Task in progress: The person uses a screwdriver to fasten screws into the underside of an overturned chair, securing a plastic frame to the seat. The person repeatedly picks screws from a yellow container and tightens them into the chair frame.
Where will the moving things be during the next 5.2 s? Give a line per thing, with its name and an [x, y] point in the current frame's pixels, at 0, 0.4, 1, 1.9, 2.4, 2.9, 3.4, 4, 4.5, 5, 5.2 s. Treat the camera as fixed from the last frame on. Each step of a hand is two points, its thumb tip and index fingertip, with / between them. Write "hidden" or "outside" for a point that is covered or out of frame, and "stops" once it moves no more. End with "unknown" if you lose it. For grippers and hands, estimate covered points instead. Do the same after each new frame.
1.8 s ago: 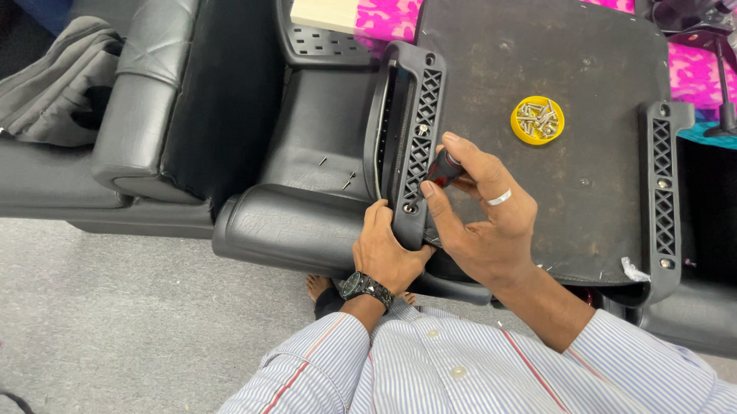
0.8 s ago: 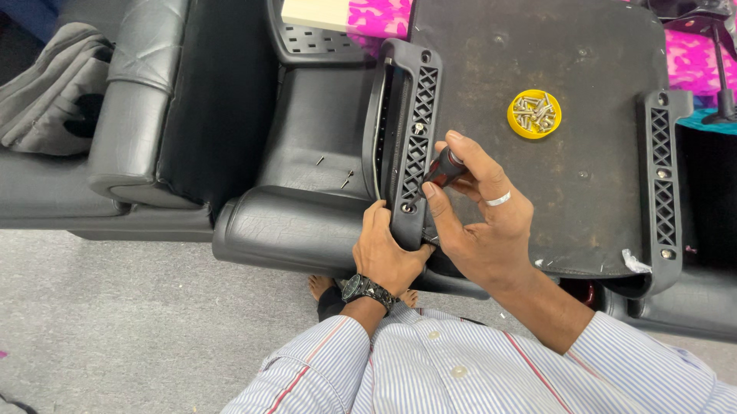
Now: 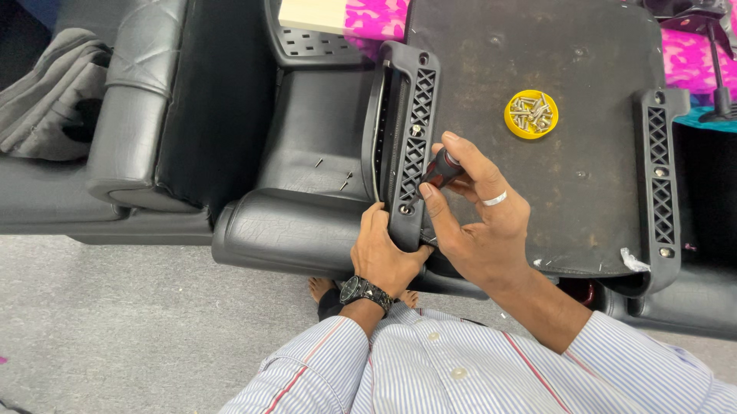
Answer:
black and red screwdriver: [432, 179] [432, 182] [431, 188] [440, 189] [435, 188] [478, 172] [513, 165] [490, 108] [477, 89] [464, 84] [457, 82]
silver screw: [416, 130] [416, 130] [416, 130] [416, 130] [416, 130] [416, 130] [416, 130] [416, 130] [416, 130] [435, 125] [435, 125]
silver screw: [405, 209] [405, 210] [405, 210] [403, 212] [404, 214] [414, 225] stops
left hand: [429, 248]/[389, 214] [429, 249]/[389, 217] [426, 250]/[388, 215] [428, 252]/[389, 217] [428, 255]/[387, 215] [431, 260]/[391, 225] [416, 222]/[386, 214] [437, 170]/[385, 152] [442, 169]/[394, 153] [441, 167]/[402, 158] [438, 164]/[417, 171]
right hand: [426, 190]/[449, 139] [418, 192]/[447, 144] [420, 195]/[448, 155] [429, 194]/[461, 158] [413, 187]/[452, 158] [470, 163]/[531, 126] [516, 147]/[590, 115] [484, 101]/[559, 50] [461, 90]/[519, 32] [453, 90]/[493, 27] [441, 89]/[476, 34]

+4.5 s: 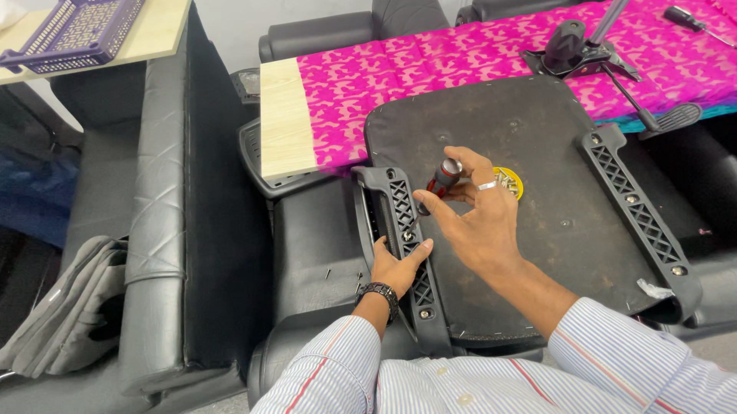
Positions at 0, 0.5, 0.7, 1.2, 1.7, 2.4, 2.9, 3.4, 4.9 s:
black and red screwdriver: [433, 193] [421, 193] [416, 193] [414, 181] [405, 184] [400, 188] [413, 190] [399, 195] [398, 187]
silver screw: [408, 236] [410, 232] [410, 233] [408, 229] [407, 229] [404, 230] [403, 229] [403, 232] [393, 225]
left hand: [430, 245]/[385, 239] [429, 243]/[393, 241] [425, 241]/[409, 248] [428, 238]/[412, 248] [429, 235]/[410, 248] [430, 235]/[399, 248] [430, 235]/[407, 249] [430, 238]/[393, 248] [388, 243]/[387, 240]
right hand: [421, 196]/[448, 148] [415, 198]/[428, 150] [405, 200]/[417, 158] [404, 186]/[416, 147] [399, 183]/[400, 145] [399, 193]/[390, 152] [400, 189]/[413, 153] [392, 201]/[386, 161] [392, 189]/[392, 146]

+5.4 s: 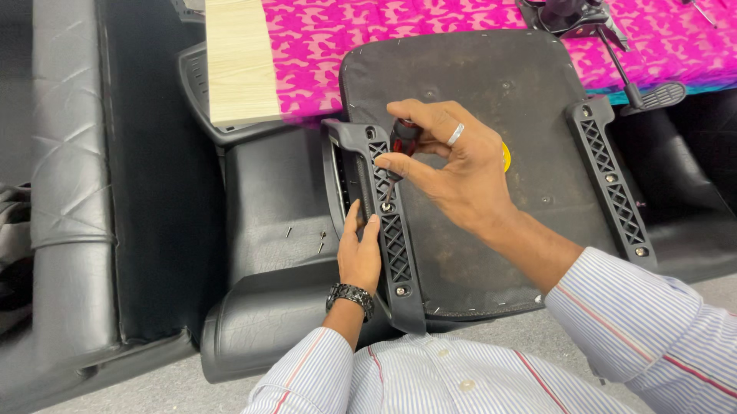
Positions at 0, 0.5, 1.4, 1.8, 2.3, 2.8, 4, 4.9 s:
black and red screwdriver: [398, 156] [408, 155] [398, 169] [392, 159] [455, 145] [469, 194] [435, 243] [430, 242]
silver screw: [387, 206] [390, 205] [387, 205] [388, 201] [375, 189] hidden hidden hidden
left hand: [378, 218]/[359, 202] [395, 210]/[385, 199] [396, 207]/[380, 197] [397, 204]/[384, 190] [379, 189]/[370, 187] [341, 215]/[342, 221] [357, 212]/[347, 233] [363, 215]/[371, 223]
right hand: [390, 159]/[392, 107] [406, 154]/[411, 92] [392, 167]/[389, 115] [399, 157]/[379, 98] [475, 114]/[485, 67] [496, 162]/[500, 133] [386, 215]/[395, 213] [385, 212]/[397, 207]

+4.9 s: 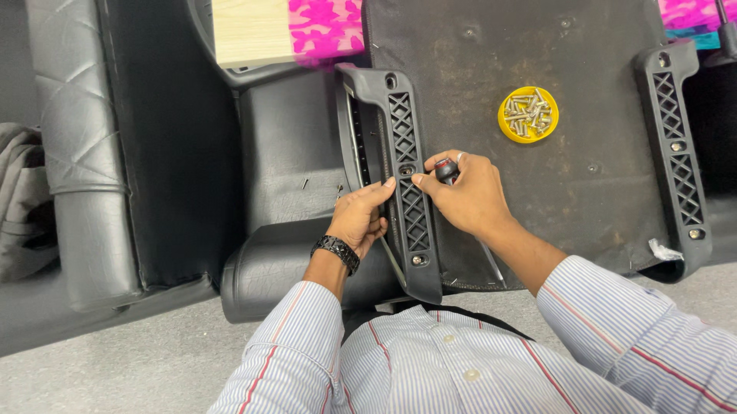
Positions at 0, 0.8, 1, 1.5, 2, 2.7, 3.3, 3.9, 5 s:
black and red screwdriver: [468, 215] [467, 218] [467, 217] [468, 218] [468, 222] [468, 223] [468, 223] [507, 224] [597, 237]
silver screw: hidden hidden hidden hidden hidden hidden hidden [334, 166] [498, 145]
left hand: [391, 179]/[400, 187] [392, 180]/[398, 185] [391, 180]/[397, 186] [393, 183]/[392, 192] [397, 185]/[399, 185] [399, 186]/[396, 185] [397, 185]/[397, 184] [357, 159]/[349, 144] [502, 154]/[493, 137]
right hand: [418, 178]/[432, 171] [419, 177]/[430, 166] [419, 178]/[430, 166] [418, 177]/[428, 168] [419, 176]/[428, 164] [421, 177]/[429, 165] [419, 176]/[427, 163] [456, 171]/[459, 152] [551, 185]/[541, 165]

